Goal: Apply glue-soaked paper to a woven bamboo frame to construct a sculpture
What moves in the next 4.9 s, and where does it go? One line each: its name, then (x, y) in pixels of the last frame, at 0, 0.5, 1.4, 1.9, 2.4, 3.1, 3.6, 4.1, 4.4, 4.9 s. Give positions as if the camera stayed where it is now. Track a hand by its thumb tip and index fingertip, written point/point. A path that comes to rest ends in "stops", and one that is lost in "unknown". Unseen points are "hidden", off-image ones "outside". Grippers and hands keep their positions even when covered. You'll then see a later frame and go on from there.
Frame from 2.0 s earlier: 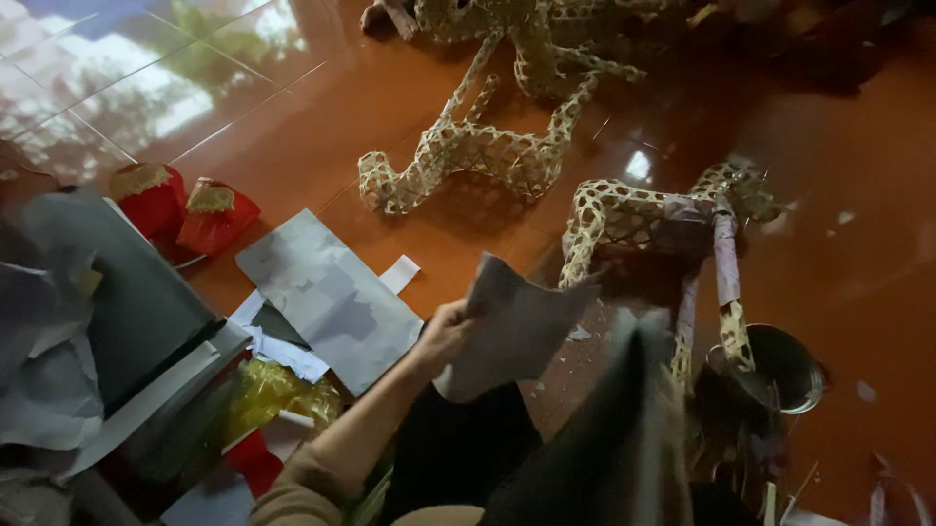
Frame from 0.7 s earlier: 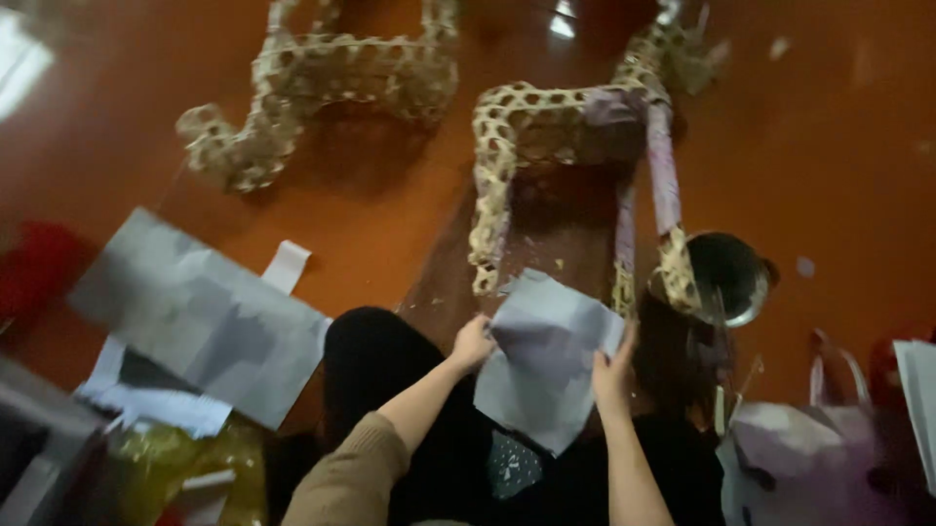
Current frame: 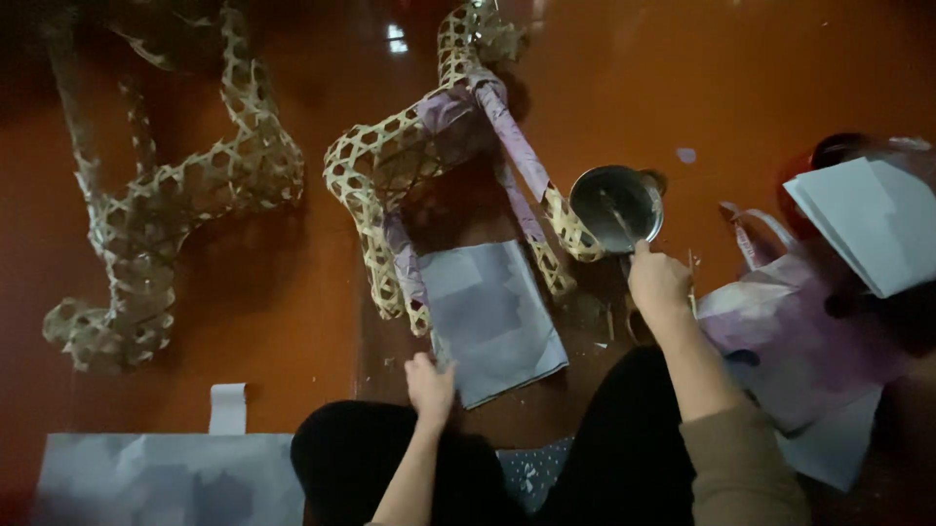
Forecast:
glue brush: (626, 229) (607, 253) (510, 365) (460, 350) (546, 358) (530, 327) (517, 301) (530, 283) (531, 321) (519, 271)
left hand: (453, 360)/(429, 361) (448, 355)/(441, 357) (442, 347)/(439, 349) (449, 352)/(454, 354) (458, 363)/(454, 365) (457, 343)/(459, 347) (451, 350)/(450, 351) (446, 349)/(446, 348) (449, 346)/(450, 346) (450, 352)/(451, 354)
right hand: (640, 266)/(641, 254) (607, 289)/(598, 282) (561, 411)/(540, 382) (495, 414)/(485, 373) (564, 391)/(578, 385) (589, 318)/(591, 308) (548, 351)/(543, 324) (559, 331)/(544, 300) (563, 370)/(560, 353) (536, 315)/(531, 293)

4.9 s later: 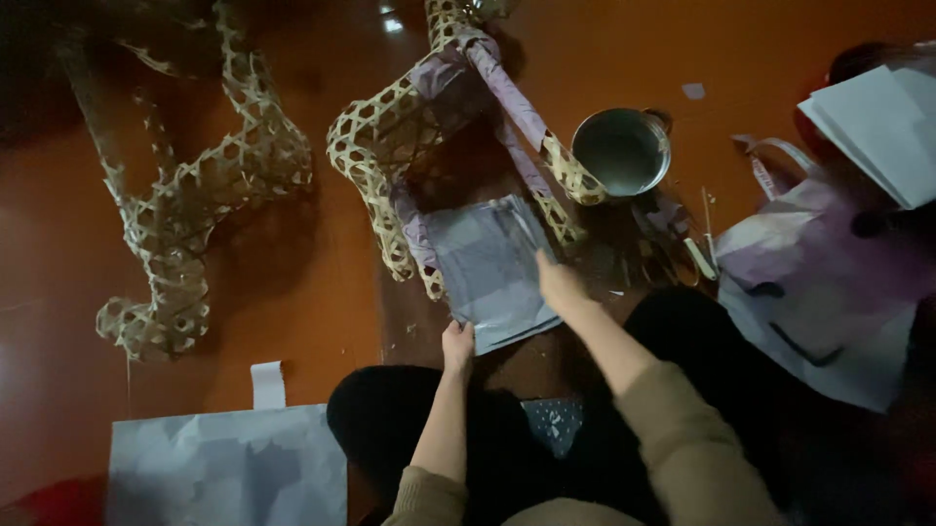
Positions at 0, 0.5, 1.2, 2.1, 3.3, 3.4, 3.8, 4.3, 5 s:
single grey paper sheet: hidden hidden (499, 263) (555, 388) (455, 365) (455, 370) (433, 349) (444, 331) (447, 320)
glue brush: (525, 234) (637, 202) hidden hidden hidden hidden hidden hidden hidden
woven bamboo horse frame with purple paper: (409, 114) (409, 114) (409, 114) (444, 181) (446, 206) (446, 207) (444, 204) (445, 196) (436, 200)
left hand: (468, 323)/(469, 325) (488, 323)/(464, 318) (455, 308)/(468, 317) (481, 350)/(489, 342) (410, 271)/(401, 250) (412, 272)/(400, 252) (454, 305)/(420, 291) (446, 288)/(407, 304) (469, 304)/(453, 298)
right hand: (545, 275)/(539, 254) (661, 193)/(640, 203) (558, 292)/(552, 283) (597, 353)/(579, 364) (419, 297)/(418, 268) (425, 293)/(428, 267) (449, 294)/(437, 276) (454, 342)/(445, 305) (488, 417)/(483, 339)

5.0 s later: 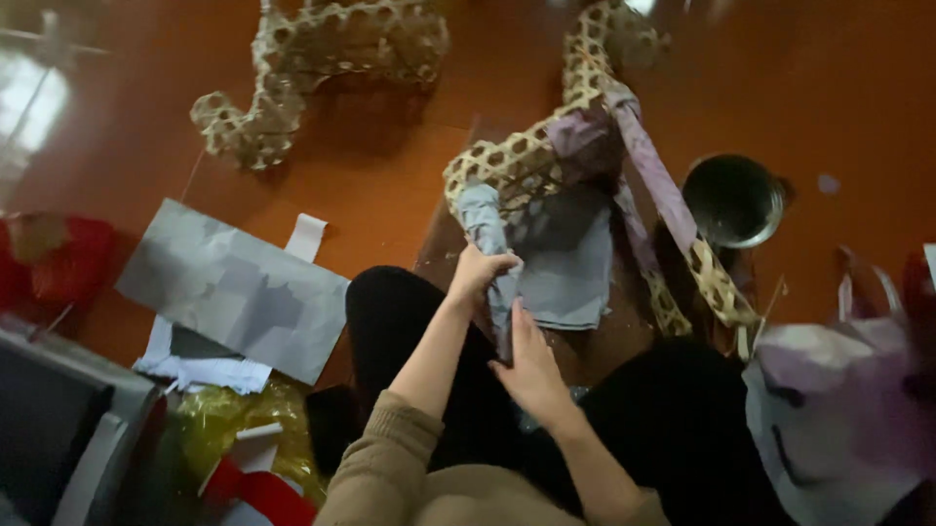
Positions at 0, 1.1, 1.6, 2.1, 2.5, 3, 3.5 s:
single grey paper sheet: (493, 263) (505, 279) (501, 279) (493, 262) (501, 265) (499, 246) (500, 213)
woven bamboo horse frame with purple paper: (534, 158) (539, 159) (538, 166) (539, 170) (539, 165) (538, 164) (527, 137)
left hand: (517, 261)/(504, 249) (528, 264)/(513, 246) (525, 266)/(510, 255) (497, 295)/(497, 289) (463, 277)/(494, 278) (485, 272)/(500, 268) (415, 273)/(416, 262)
right hand: (487, 360)/(517, 295) (546, 296)/(557, 290) (544, 289)/(547, 287) (477, 294)/(479, 295) (485, 337)/(485, 342) (507, 322)/(518, 294) (504, 282)/(521, 260)

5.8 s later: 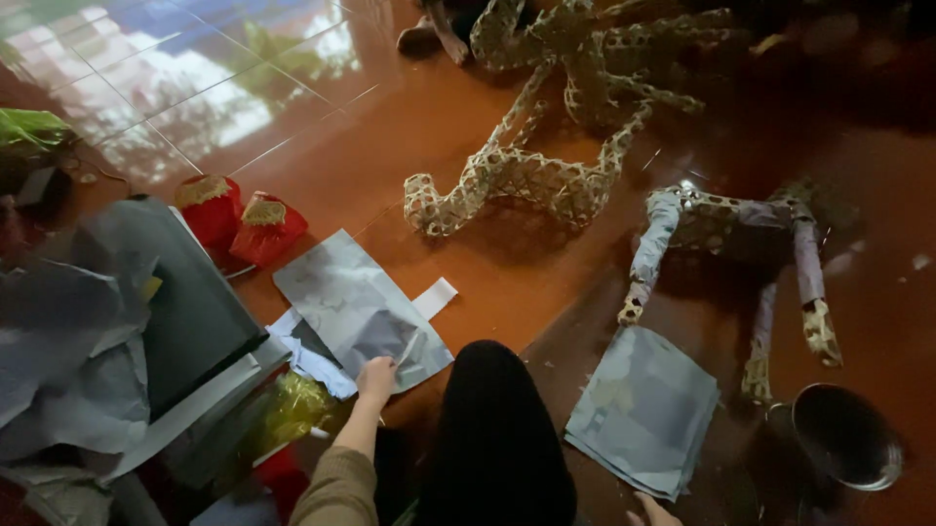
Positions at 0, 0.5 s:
long grey patchy paper sheet: (361, 310) (349, 293)
left hand: (396, 364)/(395, 369) (380, 287)/(377, 307)
right hand: (624, 514)/(629, 494) (618, 490)/(618, 478)

